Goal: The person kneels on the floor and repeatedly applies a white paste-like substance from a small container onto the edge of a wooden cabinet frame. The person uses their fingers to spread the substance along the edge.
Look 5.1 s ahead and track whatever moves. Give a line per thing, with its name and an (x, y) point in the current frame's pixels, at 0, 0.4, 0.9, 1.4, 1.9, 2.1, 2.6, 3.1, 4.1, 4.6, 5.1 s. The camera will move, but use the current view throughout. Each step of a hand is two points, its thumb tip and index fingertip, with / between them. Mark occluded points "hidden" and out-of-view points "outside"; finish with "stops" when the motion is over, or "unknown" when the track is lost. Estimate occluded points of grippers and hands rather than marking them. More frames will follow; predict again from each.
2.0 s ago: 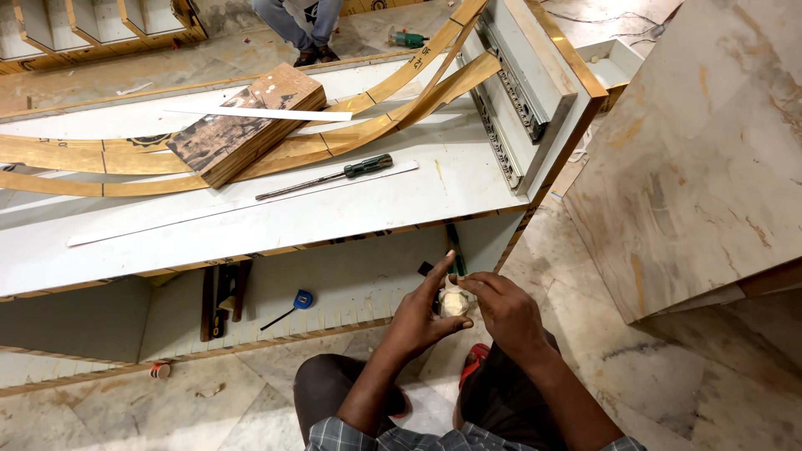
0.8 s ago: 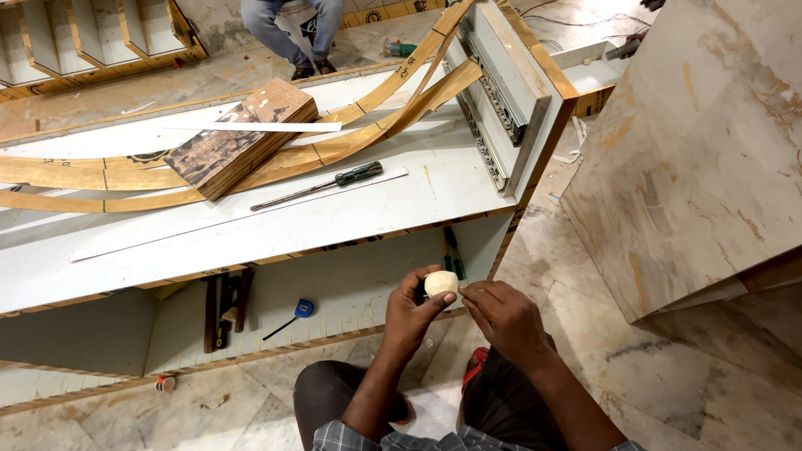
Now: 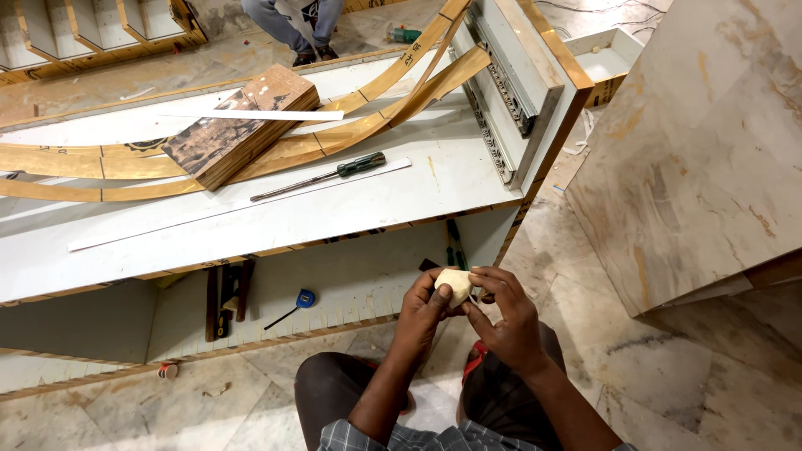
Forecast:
cream-white putty ball: (452, 287) (456, 294) (454, 298) (441, 312) (439, 325) (442, 317) (442, 314) hidden hidden hidden hidden
left hand: (446, 285)/(456, 272) (457, 300)/(461, 278) (446, 291)/(456, 285) (444, 311)/(452, 301) (458, 340)/(458, 313) (452, 317)/(452, 309) (421, 292)/(447, 286) (420, 294)/(447, 278) (391, 254)/(429, 251) (363, 213)/(391, 213) unknown
right hand: (464, 306)/(472, 277) (468, 303)/(465, 280) (456, 315)/(455, 291) (450, 324)/(446, 305) (457, 321)/(450, 315) (463, 310)/(454, 308) (432, 337)/(443, 294) (443, 291)/(443, 298) (417, 272)/(416, 263) (367, 263)/(359, 255) (238, 195)/(243, 203)

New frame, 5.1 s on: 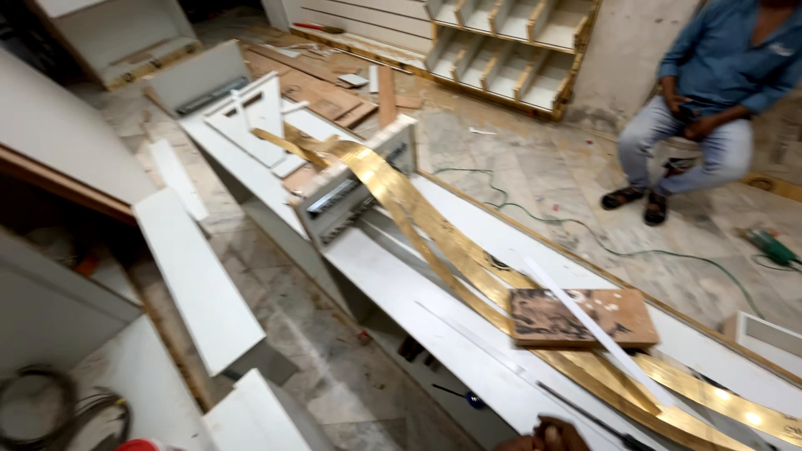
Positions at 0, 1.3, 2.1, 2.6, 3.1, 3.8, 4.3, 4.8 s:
cream-white putty ball: hidden (365, 306) (281, 214) hidden hidden hidden hidden hidden
long gold laminate strips: (470, 263) (470, 263) (470, 263) (470, 263) (470, 263) (397, 231) (382, 203) (362, 169)
right hand: (541, 412)/(534, 407) (379, 303)/(376, 290) (302, 217)/(306, 203) (318, 211)/(328, 201) (322, 198)/(326, 193) (336, 192)/(348, 176) (313, 222)/(320, 222) (318, 207)/(333, 213)

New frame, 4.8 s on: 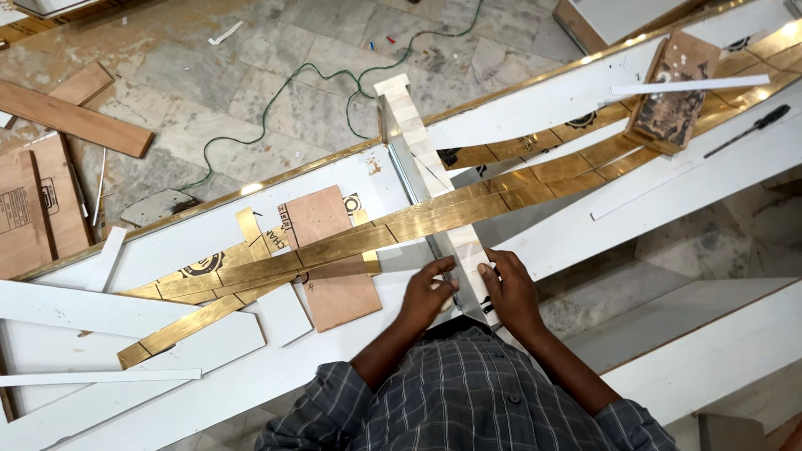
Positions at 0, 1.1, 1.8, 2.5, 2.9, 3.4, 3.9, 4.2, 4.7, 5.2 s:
cream-white putty ball: hidden hidden hidden (438, 285) (447, 270) (460, 248) (461, 240) (458, 240) (465, 244) (479, 252)
small flat scraper blade: hidden hidden hidden hidden hidden (507, 236) (507, 233) (512, 237) (530, 217) (500, 232)
left hand: (455, 283)/(451, 260) (451, 263)/(456, 260) (451, 263)/(453, 265) (448, 262)/(450, 269) (469, 249)/(467, 255) (459, 245)/(464, 230) (459, 235)/(460, 224) (453, 232)/(456, 225) (471, 248)/(458, 225) (491, 263)/(472, 212)
right hand: (482, 266)/(485, 249) (459, 269)/(450, 252) (461, 268)/(452, 253) (461, 274)/(463, 245) (479, 252)/(487, 241) (497, 230)/(492, 236) (494, 233)/(492, 235) (501, 233)/(498, 235) (539, 209)/(530, 210) (508, 229)/(501, 227)

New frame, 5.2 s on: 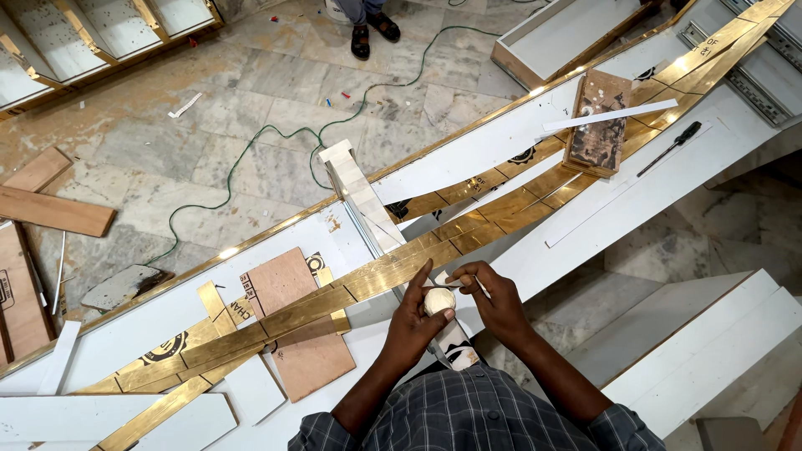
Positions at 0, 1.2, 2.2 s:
cream-white putty ball: (439, 302) (440, 301) (440, 325)
left hand: (451, 313)/(428, 263) (443, 301)/(448, 290) (432, 306)/(438, 314)
right hand: (463, 277)/(457, 275) (441, 327)/(444, 285) (432, 338)/(432, 298)

